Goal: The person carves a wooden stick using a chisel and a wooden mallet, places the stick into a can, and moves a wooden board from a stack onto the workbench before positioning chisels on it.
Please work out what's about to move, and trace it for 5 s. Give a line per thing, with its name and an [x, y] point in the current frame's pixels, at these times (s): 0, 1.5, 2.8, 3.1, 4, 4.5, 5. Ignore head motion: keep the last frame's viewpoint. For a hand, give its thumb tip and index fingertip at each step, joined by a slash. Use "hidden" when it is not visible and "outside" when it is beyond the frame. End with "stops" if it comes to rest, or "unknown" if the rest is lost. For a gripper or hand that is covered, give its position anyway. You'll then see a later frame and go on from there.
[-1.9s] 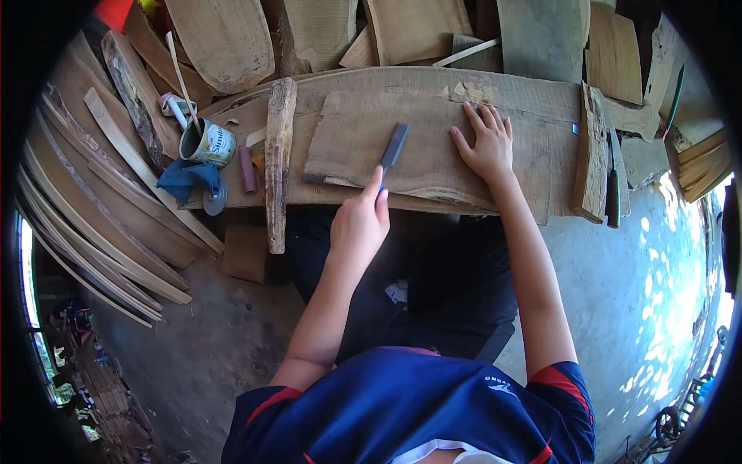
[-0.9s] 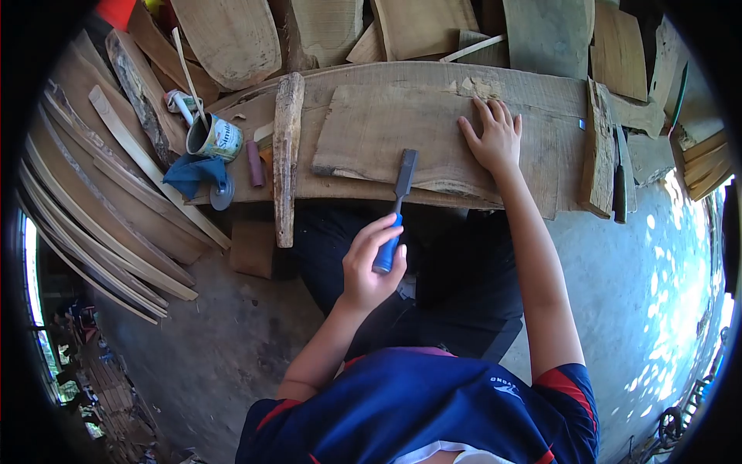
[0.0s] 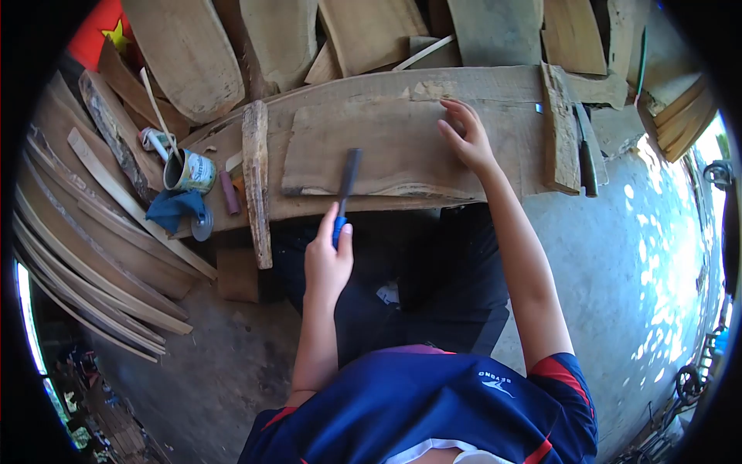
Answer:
blue-handled chisel: [343, 200] [348, 208] [381, 168] [381, 169] [381, 174] [380, 186] [390, 166]
wide flared chisel with dark wooden handle: [587, 151] [495, 216] [485, 203] [477, 172] [485, 228] [487, 160] [488, 177]
left hand: [345, 226]/[332, 205] [356, 237]/[341, 208] [383, 190]/[374, 168] [384, 193]/[375, 169] [386, 200]/[374, 173] [381, 212]/[370, 184] [393, 190]/[384, 165]
right hand: [450, 127]/[450, 107] [499, 223]/[493, 221] [483, 218]/[489, 191] [476, 193]/[484, 168] [483, 249]/[491, 221] [485, 173]/[491, 153] [484, 194]/[492, 171]

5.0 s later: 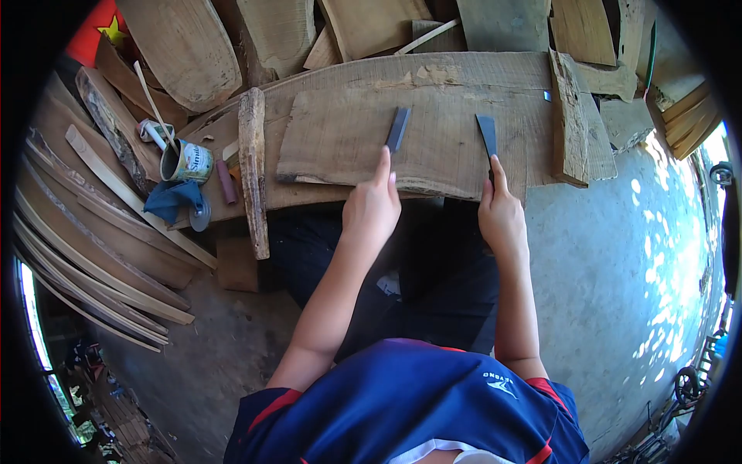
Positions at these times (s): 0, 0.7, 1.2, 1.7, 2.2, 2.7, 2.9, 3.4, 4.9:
blue-handled chisel: [390, 153] [377, 201] [395, 158] [393, 200] [402, 169] [394, 187] [384, 219] [397, 134] [356, 212]
wide flared chisel with dark wooden handle: [493, 166] [462, 132] [462, 206] [450, 155] [457, 193] [443, 170] [433, 140] [449, 196] [419, 132]
left hand: [393, 178]/[383, 151] [379, 230]/[369, 198] [397, 185]/[389, 157] [392, 228]/[384, 197] [407, 198]/[407, 168] [396, 220]/[397, 187] [386, 252]/[386, 216] [402, 160]/[404, 133] [360, 242]/[360, 208]
right hand: [489, 184]/[498, 159] [460, 141]/[466, 123] [460, 228]/[469, 197] [448, 176]/[456, 151] [455, 215]/[463, 187] [443, 194]/[450, 166] [432, 160]/[440, 135] [448, 220]/[456, 190] [416, 150]/[423, 126]

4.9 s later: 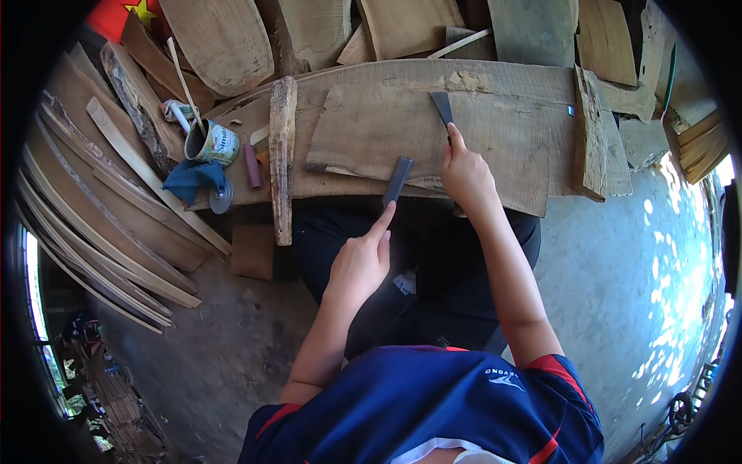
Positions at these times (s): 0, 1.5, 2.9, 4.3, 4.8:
blue-handled chisel: [387, 205] [394, 127] [370, 204] [390, 154] [409, 163]
wide flared chisel with dark wooden handle: [451, 135] [458, 199] [432, 126] [476, 227] [473, 228]
wide live-edge wooden board: [430, 142] [430, 142] [430, 142] [461, 145] [467, 147]
left hand: [388, 235]/[391, 202] [396, 151]/[400, 127] [375, 233]/[374, 197] [391, 182]/[395, 152] [411, 192]/[413, 161]
right hand: [448, 151]/[455, 129] [455, 222]/[462, 192] [432, 145]/[436, 122] [475, 249]/[482, 217] [475, 249]/[480, 219]

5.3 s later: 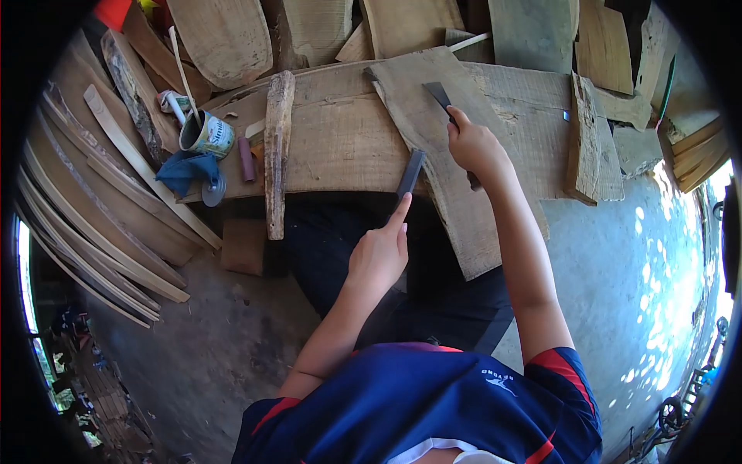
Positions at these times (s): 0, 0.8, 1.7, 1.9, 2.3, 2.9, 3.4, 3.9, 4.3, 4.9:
blue-handled chisel: [401, 200] [408, 145] [415, 112] [398, 161] [347, 172] [318, 151] stops
wide flared chisel with dark wooden handle: [456, 123] [466, 158] [485, 203] [473, 139] [466, 124] [458, 201] [466, 216] [407, 215] [402, 215] [395, 229]
wide live-edge wooden board: [459, 153] [468, 156] [468, 156] [468, 156] [468, 156] [468, 156] [468, 156] [467, 168] [501, 154] [514, 144]
left hand: [404, 228]/[405, 194] [410, 172]/[412, 144] [415, 134]/[419, 111] [398, 187]/[403, 158] [347, 190]/[329, 172] [441, 220]/[450, 217] [460, 245]/[458, 216] [396, 236]/[379, 223] [393, 247]/[383, 229] [397, 262]/[386, 253]
right hand: [453, 128]/[453, 113] [467, 173]/[470, 152] [486, 226]/[491, 198] [472, 154]/[475, 135] [466, 136]/[469, 119] [453, 219]/[477, 185] [487, 275]/[476, 257] [521, 261]/[514, 255] [588, 223]/[575, 222] [614, 160]/[611, 173]

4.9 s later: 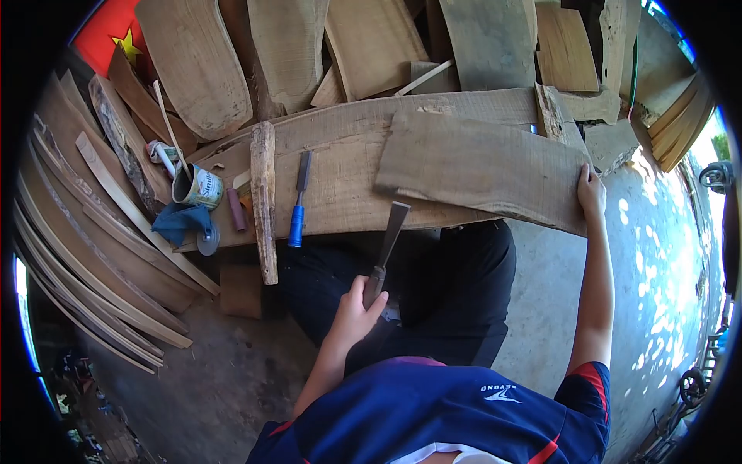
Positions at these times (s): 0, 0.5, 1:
wide flared chisel with dark wooden handle: [380, 264] [399, 239] [374, 245]
wide live-edge wooden board: [487, 166] [459, 176] [461, 177]
left hand: [385, 295]/[374, 287] [403, 277]/[389, 251] [376, 275]/[365, 244]
right hand: [585, 163]/[585, 175] [563, 156]/[580, 167] [419, 135]/[428, 124]

